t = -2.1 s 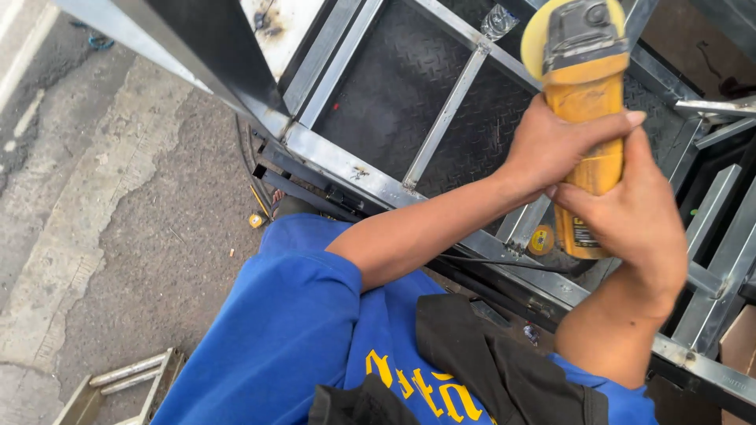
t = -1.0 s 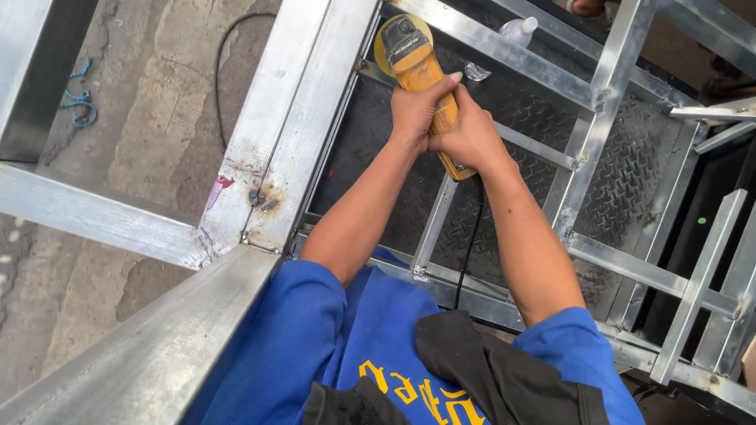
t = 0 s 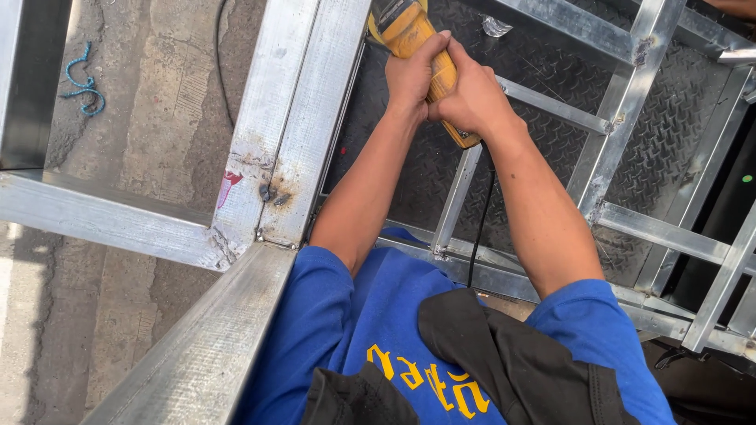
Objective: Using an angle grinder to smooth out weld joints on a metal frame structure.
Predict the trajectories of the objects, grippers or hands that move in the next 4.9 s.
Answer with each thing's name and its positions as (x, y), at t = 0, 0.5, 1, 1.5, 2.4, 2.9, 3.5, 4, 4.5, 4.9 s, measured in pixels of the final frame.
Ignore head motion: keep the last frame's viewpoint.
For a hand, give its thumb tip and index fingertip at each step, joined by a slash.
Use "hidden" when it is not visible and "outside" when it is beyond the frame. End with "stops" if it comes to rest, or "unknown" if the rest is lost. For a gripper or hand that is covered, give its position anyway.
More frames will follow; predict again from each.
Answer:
left hand: (447, 36)/(437, 44) (444, 31)/(435, 33) (442, 30)/(432, 34) (441, 34)/(430, 40) (430, 32)/(419, 39) (433, 30)/(424, 35) (443, 29)/(434, 35) (437, 35)/(427, 44) (439, 34)/(428, 42) (443, 27)/(433, 38)

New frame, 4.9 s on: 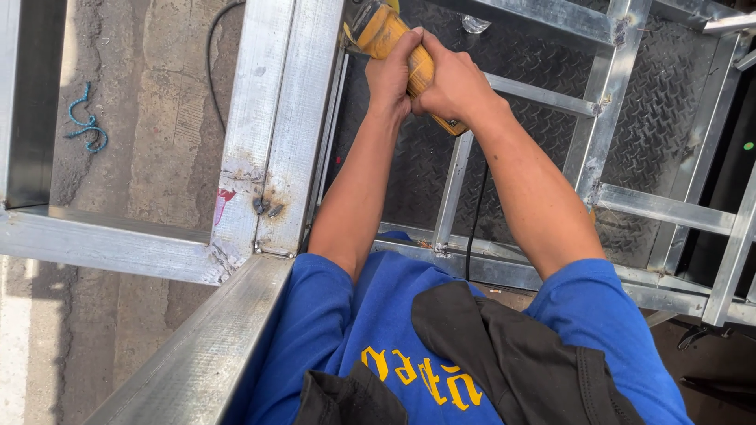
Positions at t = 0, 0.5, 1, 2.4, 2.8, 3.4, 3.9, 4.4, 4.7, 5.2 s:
yellow corded angle grinder: (408, 57) (407, 56) (406, 57) (405, 54) (404, 58) (404, 54) (399, 54) (401, 59) (404, 56) (416, 32)
left hand: (420, 33)/(412, 44) (420, 33)/(412, 42) (417, 34)/(408, 41) (418, 33)/(410, 38) (416, 35)/(410, 36) (418, 32)/(411, 40) (412, 32)/(406, 39) (409, 37)/(403, 40) (416, 35)/(408, 37) (437, 10)/(429, 15)
right hand: (425, 108)/(415, 30) (425, 109)/(415, 31) (425, 109)/(412, 37) (426, 107)/(412, 33) (422, 107)/(409, 33) (421, 105)/(412, 31) (416, 104)/(407, 32) (418, 109)/(404, 41) (420, 108)/(409, 37) (428, 86)/(427, 6)

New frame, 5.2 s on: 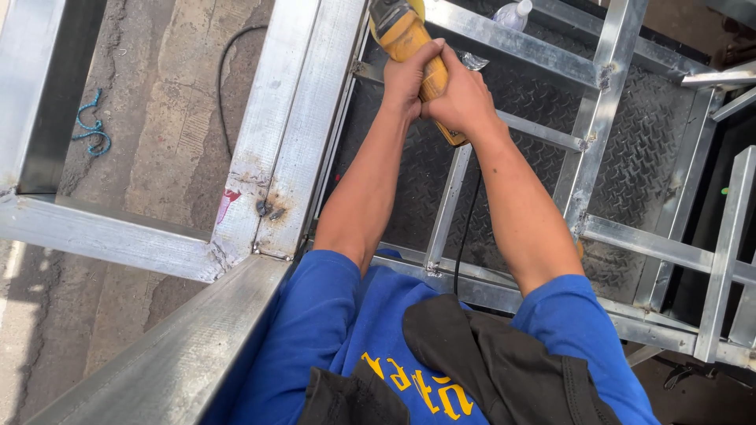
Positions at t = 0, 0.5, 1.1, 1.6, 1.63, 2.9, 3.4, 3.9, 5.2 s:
yellow corded angle grinder: (421, 61) (455, 24) outside (434, 1) (434, 2) (436, 7) (432, 11) stops
left hand: (440, 44)/(433, 48) outside/(466, 10) outside outside outside outside outside/(427, 2) outside/(425, 6) outside/(437, 1)
right hand: (429, 110)/(432, 39) (461, 63)/(460, 21) (444, 42)/outside (443, 43)/outside (443, 41)/outside (454, 48)/outside (445, 53)/(436, 0) (451, 58)/(441, 6) (445, 63)/(444, 2)

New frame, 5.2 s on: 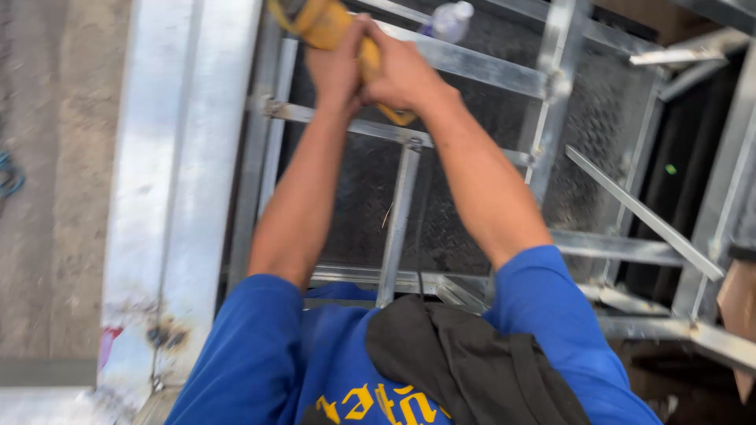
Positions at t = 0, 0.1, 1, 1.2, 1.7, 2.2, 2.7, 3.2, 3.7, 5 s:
yellow corded angle grinder: (343, 45) (330, 36) (348, 29) (345, 26) (342, 27) (329, 15) outside outside (334, 5) (338, 29)
left hand: (363, 19)/(348, 23) (346, 16)/(337, 18) (360, 5)/(343, 6) (354, 1)/(336, 5) outside/(345, 8) outside outside outside outside (354, 3)/(336, 11)
right hand: (364, 102)/(353, 29) (355, 87)/(342, 16) (360, 77)/(349, 6) (356, 76)/(345, 3) (357, 78)/(344, 16) (340, 59)/outside (342, 44)/outside (340, 26)/outside (350, 53)/outside (354, 82)/(341, 12)

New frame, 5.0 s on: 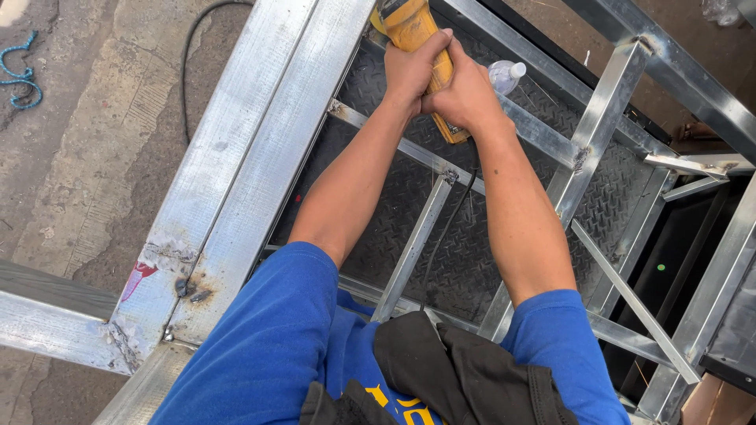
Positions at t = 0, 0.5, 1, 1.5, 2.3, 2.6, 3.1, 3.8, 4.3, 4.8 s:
left hand: (447, 36)/(423, 37) (439, 31)/(421, 26) (438, 35)/(415, 30) (446, 36)/(426, 32) (444, 41)/(421, 38) (446, 42)/(423, 41) (444, 33)/(433, 36) (446, 39)/(437, 44) stops
right hand: (426, 103)/(433, 40) (408, 92)/(424, 33) (408, 95)/(424, 34) (411, 97)/(432, 38) (413, 107)/(426, 46) (418, 107)/(430, 46) (419, 100)/(433, 34) (422, 106)/(429, 48) (422, 101)/(431, 45) (426, 113)/(433, 47)

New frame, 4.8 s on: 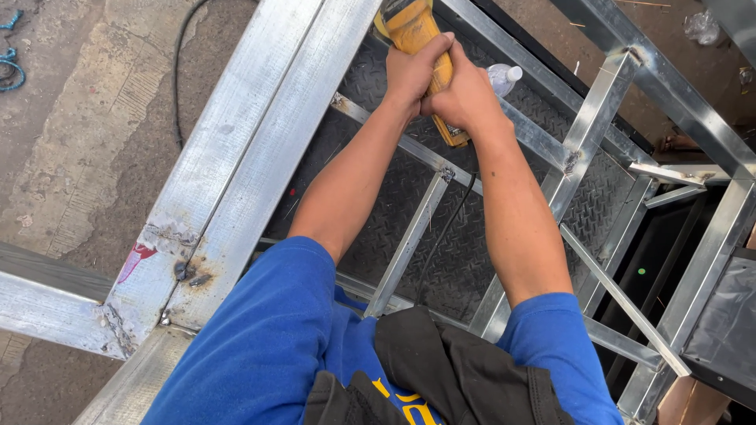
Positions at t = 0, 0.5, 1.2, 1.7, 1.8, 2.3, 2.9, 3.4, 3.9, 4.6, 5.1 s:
yellow corded angle grinder: (424, 54) (422, 57) (422, 62) (420, 69) (420, 70) (420, 71) (421, 64) (420, 57) (411, 60) (417, 63) (427, 50)
left hand: (449, 39)/(436, 44) (448, 39)/(431, 41) (448, 44)/(428, 49) (448, 50)/(435, 57) (448, 52)/(434, 58) (447, 54)/(418, 62) (448, 46)/(426, 52) (445, 39)/(434, 48) (436, 42)/(426, 52) (442, 45)/(432, 53) (452, 33)/(443, 43)
right hand: (427, 107)/(436, 43) (432, 112)/(436, 49) (430, 116)/(434, 61) (429, 121)/(431, 68) (429, 122)/(433, 69) (427, 124)/(432, 73) (424, 114)/(430, 61) (423, 105)/(435, 49) (417, 113)/(424, 56) (425, 115)/(433, 67) (429, 101)/(441, 42)

